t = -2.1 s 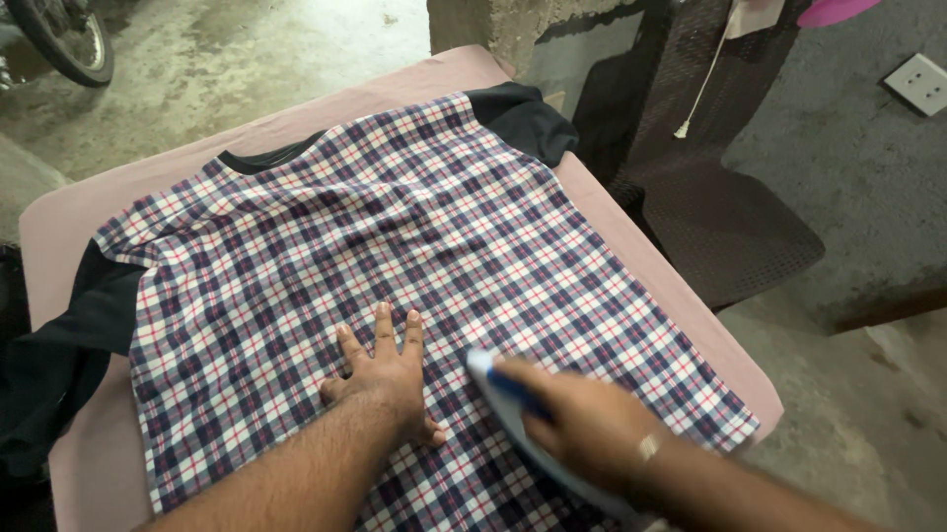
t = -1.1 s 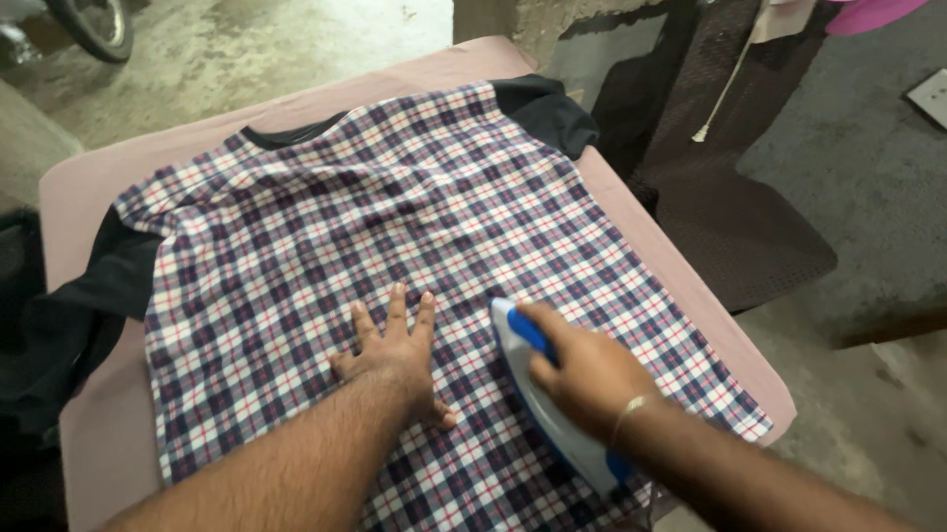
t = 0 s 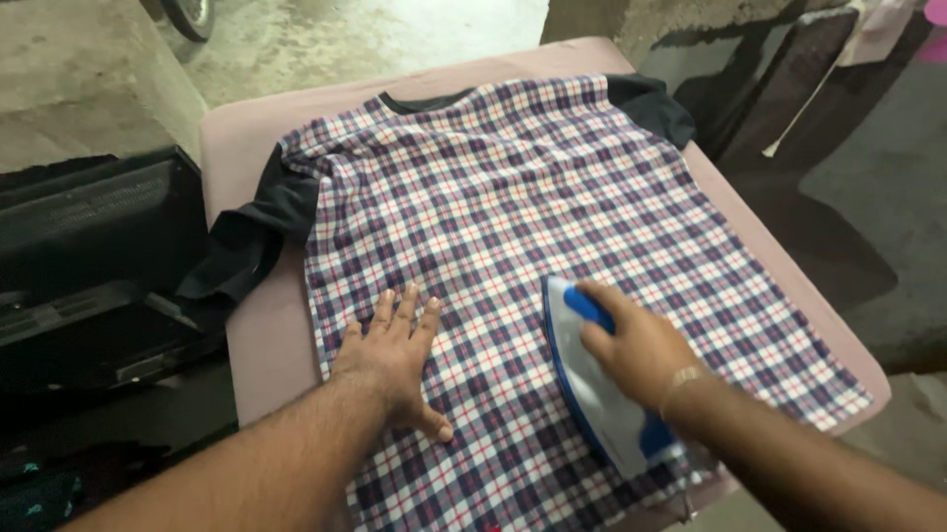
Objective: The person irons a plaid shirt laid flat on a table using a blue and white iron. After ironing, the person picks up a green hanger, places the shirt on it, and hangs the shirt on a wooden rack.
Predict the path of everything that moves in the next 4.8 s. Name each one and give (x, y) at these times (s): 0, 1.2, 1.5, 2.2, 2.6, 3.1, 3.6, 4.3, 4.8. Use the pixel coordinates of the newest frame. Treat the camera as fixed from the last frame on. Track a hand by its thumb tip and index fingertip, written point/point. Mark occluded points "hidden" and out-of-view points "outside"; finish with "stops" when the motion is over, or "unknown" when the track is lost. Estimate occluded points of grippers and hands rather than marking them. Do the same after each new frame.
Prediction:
blue and white iron: (604, 375) (442, 528) (436, 520) (427, 530) (411, 467) (430, 424) (434, 429) (472, 363) (781, 338)
left hand: (444, 446)/(431, 301) (370, 365)/(400, 301) (379, 379)/(403, 303) (355, 340)/(335, 291) (369, 324)/(331, 267) (379, 269)/(348, 275) (340, 329)/(338, 251) (348, 297)/(334, 282) (572, 373)/(511, 274)
right hand: (583, 332)/(578, 287) outside outside outside (397, 470)/(351, 420) (407, 399)/(383, 344) (414, 401)/(392, 364) (442, 319)/(428, 279) (766, 305)/(755, 266)

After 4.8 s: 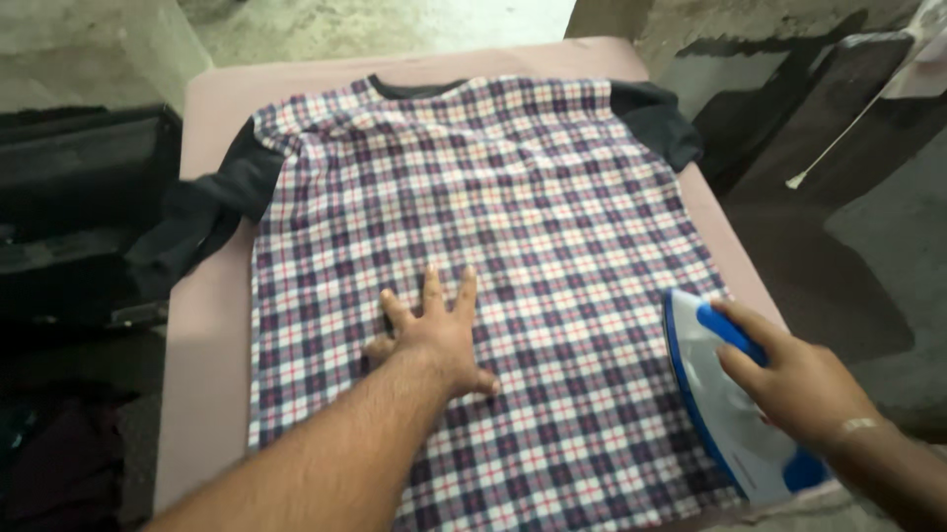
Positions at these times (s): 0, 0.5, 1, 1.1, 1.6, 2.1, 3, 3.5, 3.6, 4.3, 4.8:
blue and white iron: (734, 396) (655, 305) (628, 381) (657, 325) (659, 368) (701, 338) (739, 405) (750, 431) (756, 434) (789, 387) (781, 401)
right hand: (722, 358)/(723, 313) (634, 258)/(638, 219) (631, 366)/(589, 323) (639, 291)/(622, 257) (656, 354)/(635, 295) (671, 304)/(662, 271) (734, 362)/(741, 318) (732, 378)/(745, 332) (736, 383)/(750, 335) (781, 337)/(794, 300) (770, 350)/(787, 315)

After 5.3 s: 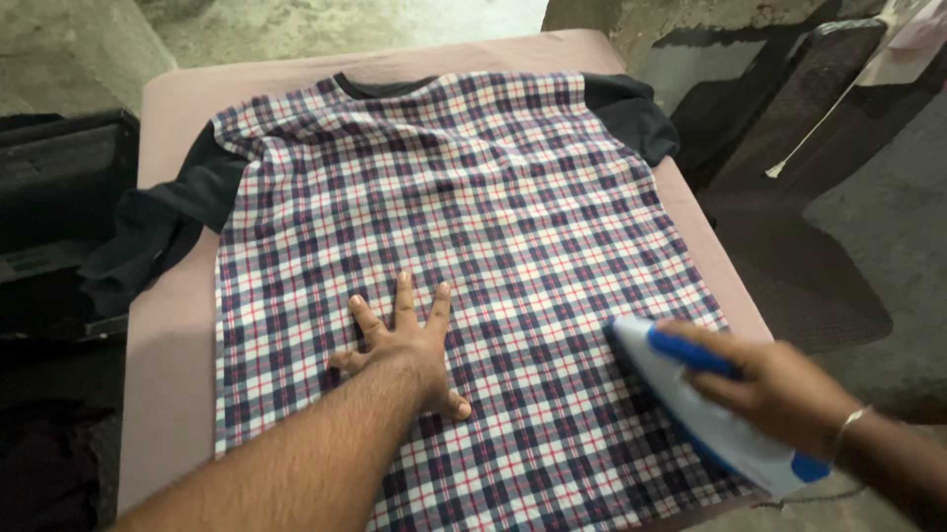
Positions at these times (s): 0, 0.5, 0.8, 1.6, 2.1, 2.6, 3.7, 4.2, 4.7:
blue and white iron: (710, 402) (657, 364) (651, 305) (611, 327) (579, 398) (636, 361) (520, 419) (603, 367) (562, 332)
left hand: (474, 417)/(439, 291) (476, 412)/(443, 286) (474, 415)/(444, 287) (475, 411)/(440, 286) (441, 367)/(426, 249) (446, 364)/(418, 255) (414, 370)/(425, 253) stops
right hand: (691, 377)/(664, 325) (629, 330)/(605, 289) (630, 267)/(634, 228) (586, 279)/(590, 234) (569, 393)/(536, 338) (613, 343)/(592, 294) (508, 425)/(478, 378) (580, 349)/(568, 312) (532, 312)/(522, 283)

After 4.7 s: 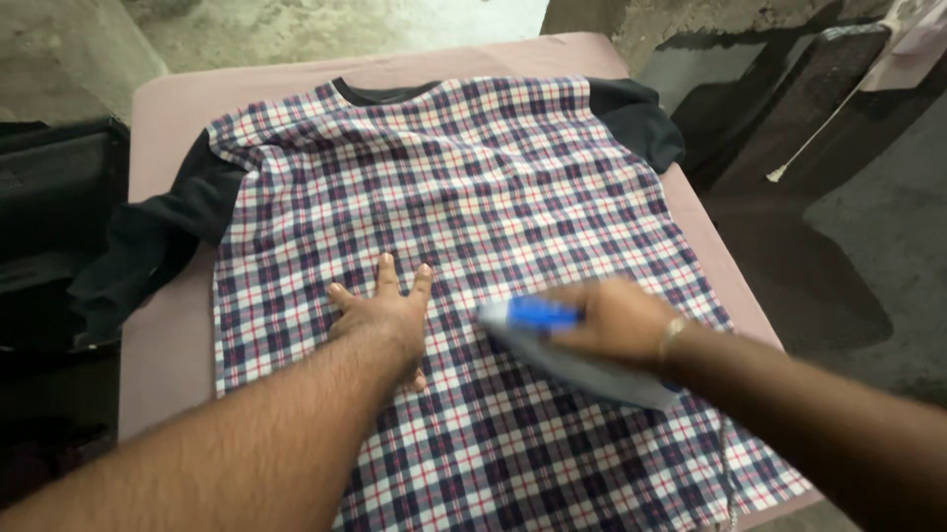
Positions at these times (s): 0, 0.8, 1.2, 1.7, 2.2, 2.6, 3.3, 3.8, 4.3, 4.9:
blue and white iron: (574, 352) (604, 336) (589, 348) (603, 348) (584, 352) (565, 385) (582, 353) (557, 411) (536, 438) (554, 429)
right hand: (544, 332)/(532, 300) (578, 295)/(596, 264) (569, 320)/(574, 285) (583, 313)/(596, 283) (570, 324)/(573, 293) (550, 374)/(530, 331) (559, 321)/(573, 287) (557, 414)/(519, 367) (538, 452)/(513, 407) (552, 439)/(525, 393)

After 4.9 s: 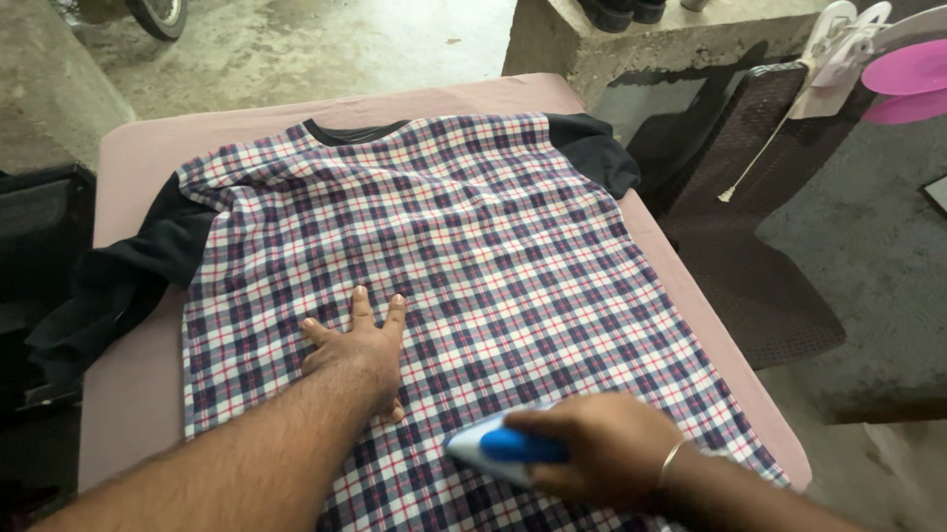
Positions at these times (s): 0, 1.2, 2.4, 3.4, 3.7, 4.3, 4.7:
blue and white iron: (533, 452) (494, 461) (578, 371) (615, 388) (634, 391) (624, 400) (611, 398)
right hand: (531, 463)/(503, 418) (476, 493)/(449, 447) (555, 342)/(565, 313) (598, 348)/(612, 335) (606, 369)/(610, 345) (598, 373)/(607, 344) (595, 362)/(607, 329)

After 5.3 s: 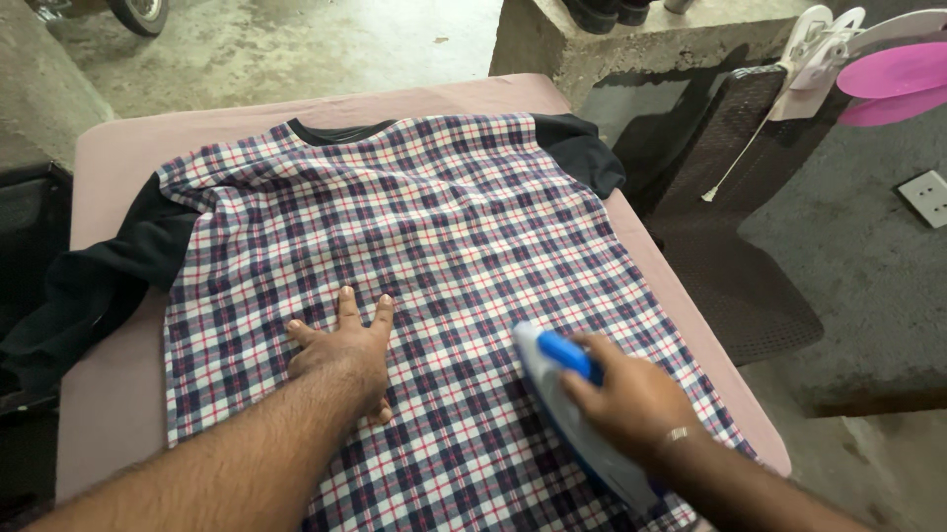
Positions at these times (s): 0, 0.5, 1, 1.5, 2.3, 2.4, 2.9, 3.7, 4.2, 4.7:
blue and white iron: (583, 414) (537, 445) (534, 450) (551, 413) (518, 460) (526, 437) (518, 445) (538, 399) (542, 407) (530, 423)
right hand: (569, 383)/(580, 344) (523, 451)/(500, 406) (523, 465)/(492, 415) (547, 398)/(537, 375) (511, 485)/(484, 432) (500, 426)/(492, 393) (521, 462)/(483, 416) (516, 362)/(531, 330) (534, 379)/(542, 363) (524, 413)/(496, 369)

